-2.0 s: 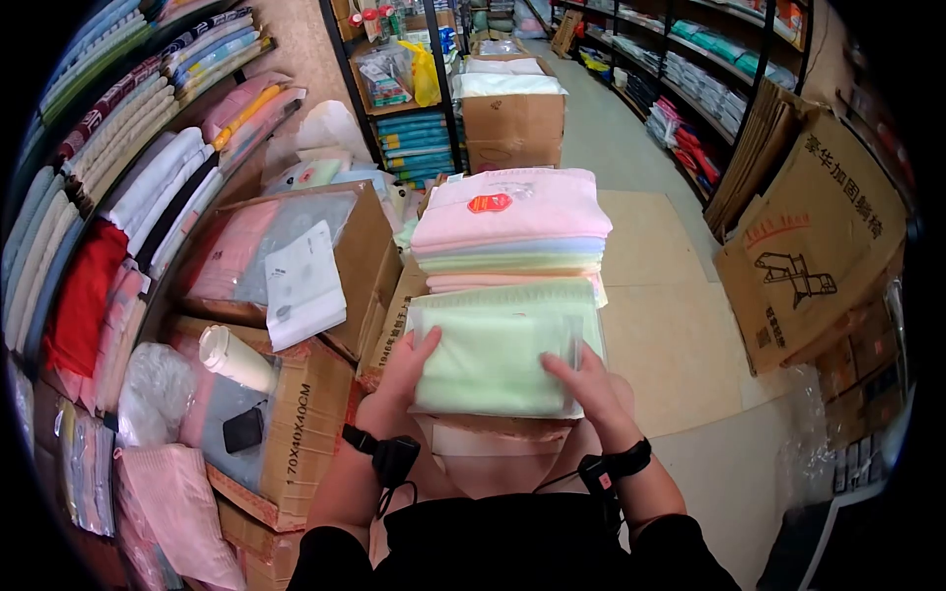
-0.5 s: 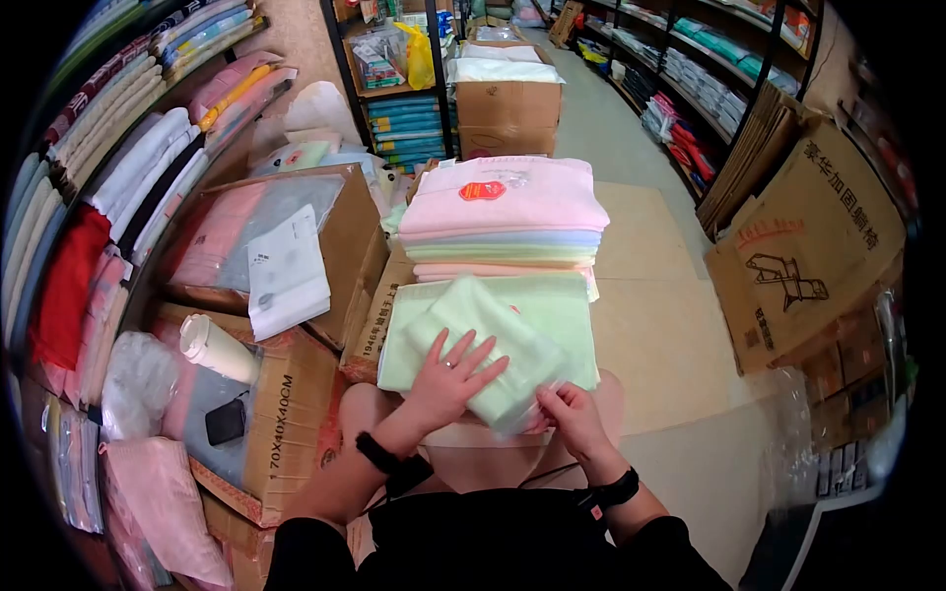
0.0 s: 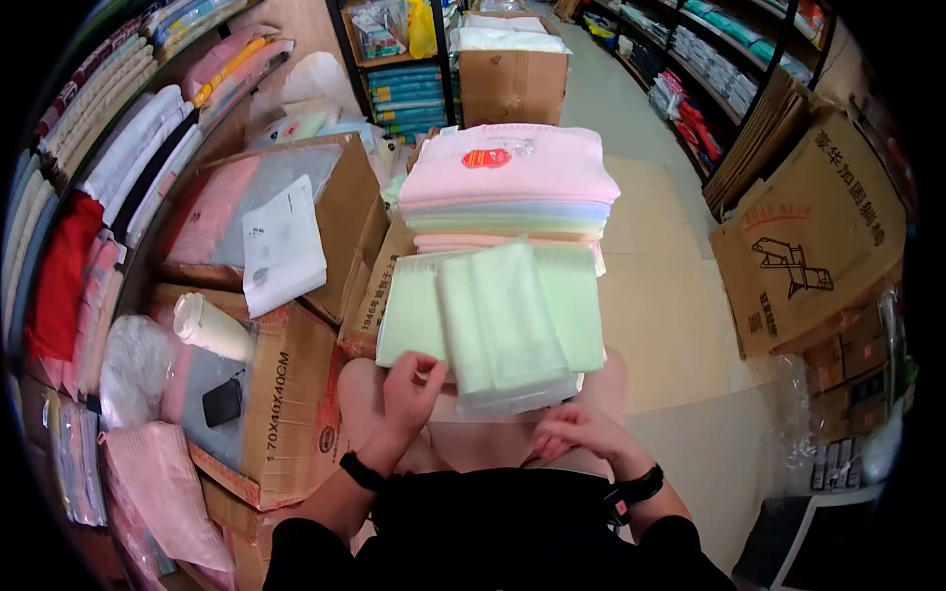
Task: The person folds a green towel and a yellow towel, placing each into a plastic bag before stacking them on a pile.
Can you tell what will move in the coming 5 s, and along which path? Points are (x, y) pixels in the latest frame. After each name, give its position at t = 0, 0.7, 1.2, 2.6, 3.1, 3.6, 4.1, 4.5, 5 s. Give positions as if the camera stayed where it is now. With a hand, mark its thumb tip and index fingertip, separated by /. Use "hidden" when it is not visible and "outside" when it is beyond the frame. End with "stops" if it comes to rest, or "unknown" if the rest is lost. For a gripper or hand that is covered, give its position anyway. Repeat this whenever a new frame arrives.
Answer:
green towel packed in plastic bag: (501, 327) (494, 320) (495, 321) (490, 321) (492, 326) (504, 317) (521, 318) (508, 323) (474, 322)
left hand: (441, 368)/(434, 352) (454, 375)/(466, 371) (460, 384)/(471, 386) (505, 397)/(510, 404) (476, 387)/(479, 393) (443, 381)/(447, 385) (514, 409)/(518, 418) (475, 407)/(480, 415) (484, 397)/(488, 413)
right hand: (543, 420)/(538, 436) (553, 375)/(541, 400) (544, 384)/(538, 399) (523, 405)/(523, 421) (525, 405)/(524, 423) (566, 379)/(560, 399) (520, 396)/(520, 409) (562, 368)/(557, 384) (512, 404)/(510, 425)

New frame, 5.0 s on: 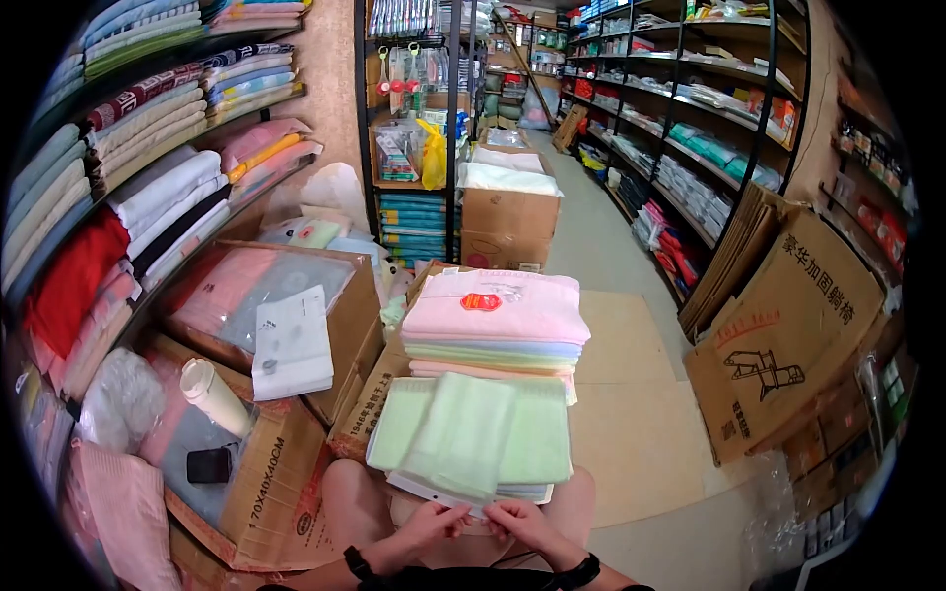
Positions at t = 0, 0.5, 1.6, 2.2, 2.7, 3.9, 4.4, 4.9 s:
green towel packed in plastic bag: (460, 437) (477, 438) (486, 481) (491, 461) (320, 190) (317, 235) stops
light green towel: (532, 431) (532, 431) (532, 431) (532, 431) (532, 431) (474, 432) (504, 384) (516, 380)
left hand: (463, 500)/(466, 514) (425, 488)/(431, 495) (447, 481)/(449, 448) (479, 514)/(485, 493) (350, 279)/(344, 268) (386, 448)/(370, 442) (483, 461)/(473, 424) (420, 416)/(421, 402)
right hand: (488, 506)/(485, 524) (531, 488)/(527, 506) (553, 488)/(517, 500) (527, 499)/(524, 471) (559, 481)/(556, 476) (517, 492)/(510, 490) (516, 415)/(506, 412) (596, 389)/(590, 358)

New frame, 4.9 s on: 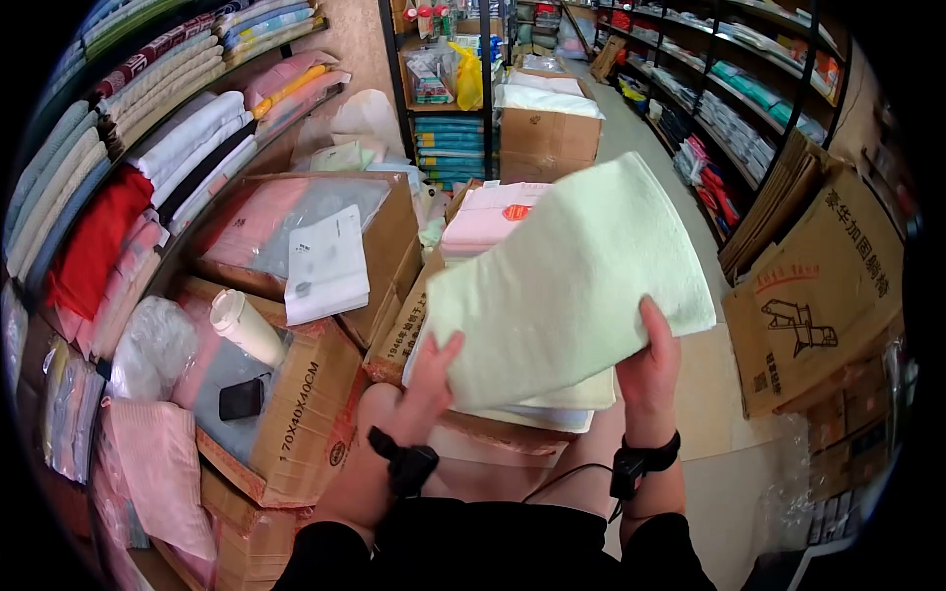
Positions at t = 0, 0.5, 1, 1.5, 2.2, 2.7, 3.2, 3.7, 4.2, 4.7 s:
light green towel: (565, 288) (521, 352) (523, 348) (535, 350) (556, 349) (528, 342) (528, 347) (524, 334) (548, 349) (525, 337)
left hand: (460, 331)/(461, 317) (425, 349)/(429, 350) (421, 369)/(428, 364) (473, 351)/(468, 331) (546, 394)/(539, 356) (518, 412)/(528, 369) (490, 357)/(475, 318) (520, 403)/(529, 366) (494, 404)/(519, 378) (522, 400)/(518, 378)
right hand: (650, 302)/(642, 270) (620, 398)/(611, 388) (609, 334)/(599, 326) (608, 354)/(599, 351) (605, 380)/(606, 357) (539, 401)/(529, 361) (574, 383)/(581, 357) (540, 396)/(532, 357) (610, 382)/(644, 355) (541, 395)/(535, 365)

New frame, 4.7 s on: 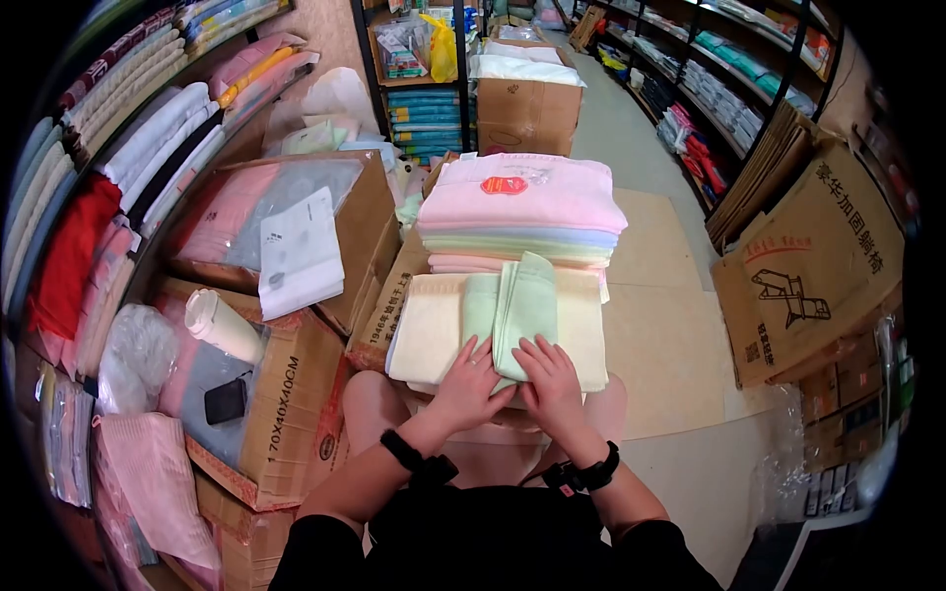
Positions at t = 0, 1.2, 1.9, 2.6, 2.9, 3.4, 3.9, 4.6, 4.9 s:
light green towel: (510, 318) (514, 330) (508, 327) (507, 327) (507, 329) (540, 385) (534, 336) (528, 359) (522, 360)
left hand: (511, 384)/(505, 361) (507, 288)/(489, 266) (496, 395)/(506, 354) (495, 399)/(515, 362) (479, 382)/(511, 356) (480, 427)/(511, 429) (477, 341)/(486, 322) (479, 345)/(487, 335) (481, 347)/(487, 337)
right hand: (530, 379)/(522, 348) (533, 399)/(514, 366) (530, 389)/(520, 363) (526, 398)/(518, 370) (540, 383)/(547, 351) (595, 347)/(570, 325) (600, 335)/(601, 296) (566, 364)/(603, 305) (555, 376)/(554, 324)

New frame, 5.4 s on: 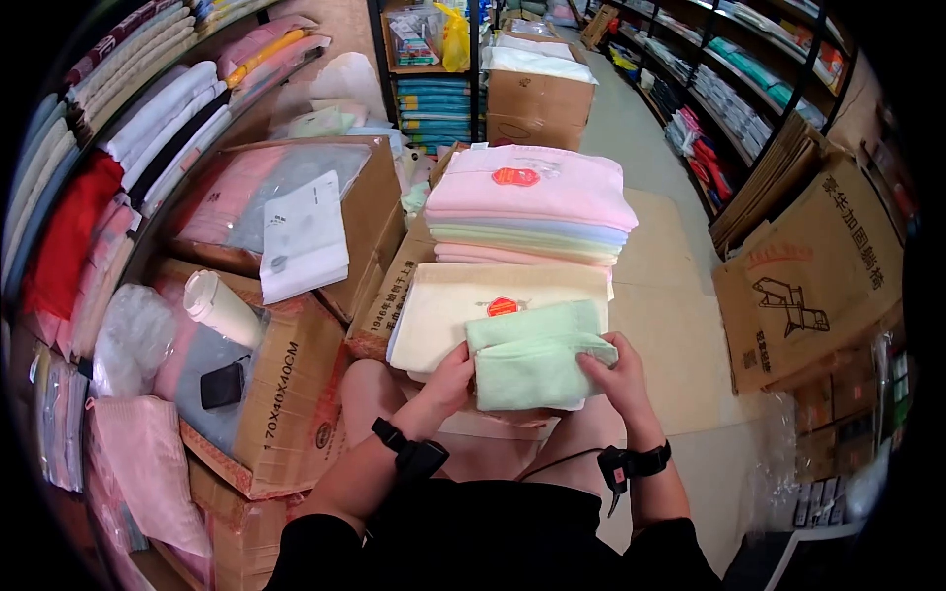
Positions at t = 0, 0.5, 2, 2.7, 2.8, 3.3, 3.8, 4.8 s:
light green towel: (538, 355) (543, 357) (548, 321) (533, 314) (534, 314) (522, 318) stops
left hand: (487, 346)/(495, 335) (495, 362)/(490, 333) (498, 312)/(492, 288) (476, 311)/(468, 295) (477, 309)/(471, 294) (476, 312)/(467, 296) (361, 265)/(357, 262) (262, 239)/(261, 241)
right hand: (581, 356)/(592, 346) (582, 355)/(595, 341) (588, 318)/(602, 293) (583, 385)/(593, 378) (570, 384)/(579, 380) (653, 374)/(656, 375) (658, 391)/(677, 365) (659, 391)/(674, 374)

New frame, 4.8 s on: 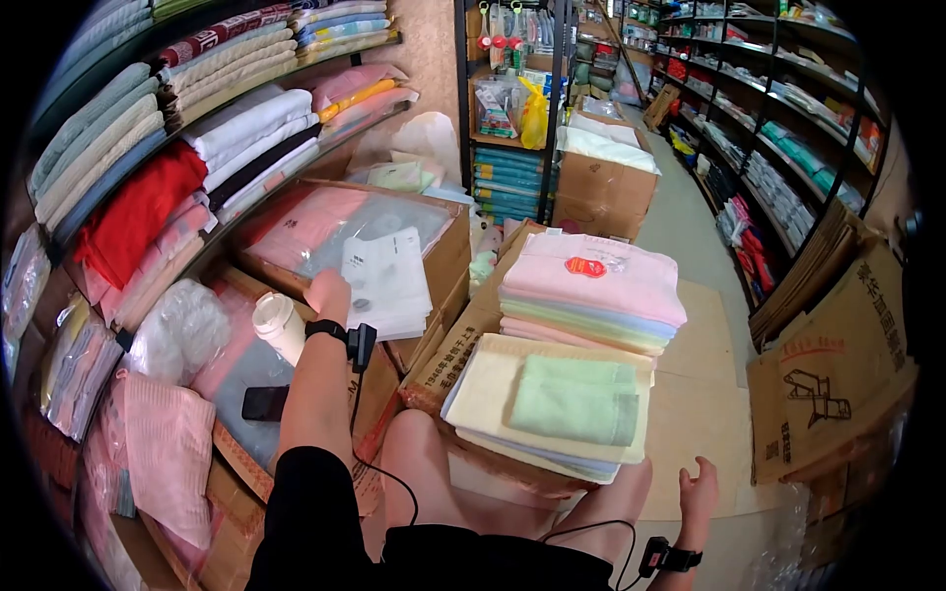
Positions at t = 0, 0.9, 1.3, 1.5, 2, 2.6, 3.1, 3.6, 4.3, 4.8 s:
frosted plastic bag: (383, 278) (551, 431) (551, 436) (580, 429) (612, 398) (541, 421) (502, 411) (485, 440) (511, 426) (506, 416)
left hand: (338, 278)/(336, 279) (556, 420)/(550, 437) (561, 422)/(564, 440) (567, 460)/(550, 466) (522, 433)/(528, 433) (487, 401)/(504, 397) (474, 412)/(478, 392) (448, 435)/(458, 423) (473, 401)/(456, 374) (530, 453)/(525, 451)
right hand: (683, 473)/(699, 458) (555, 463)/(591, 398) (564, 452)/(566, 437) (607, 430)/(604, 425) (666, 412)/(659, 401) (596, 439)/(605, 414) (550, 442)/(533, 441) (542, 449)/(532, 450) (565, 430)/(560, 440) (551, 427)/(554, 442)

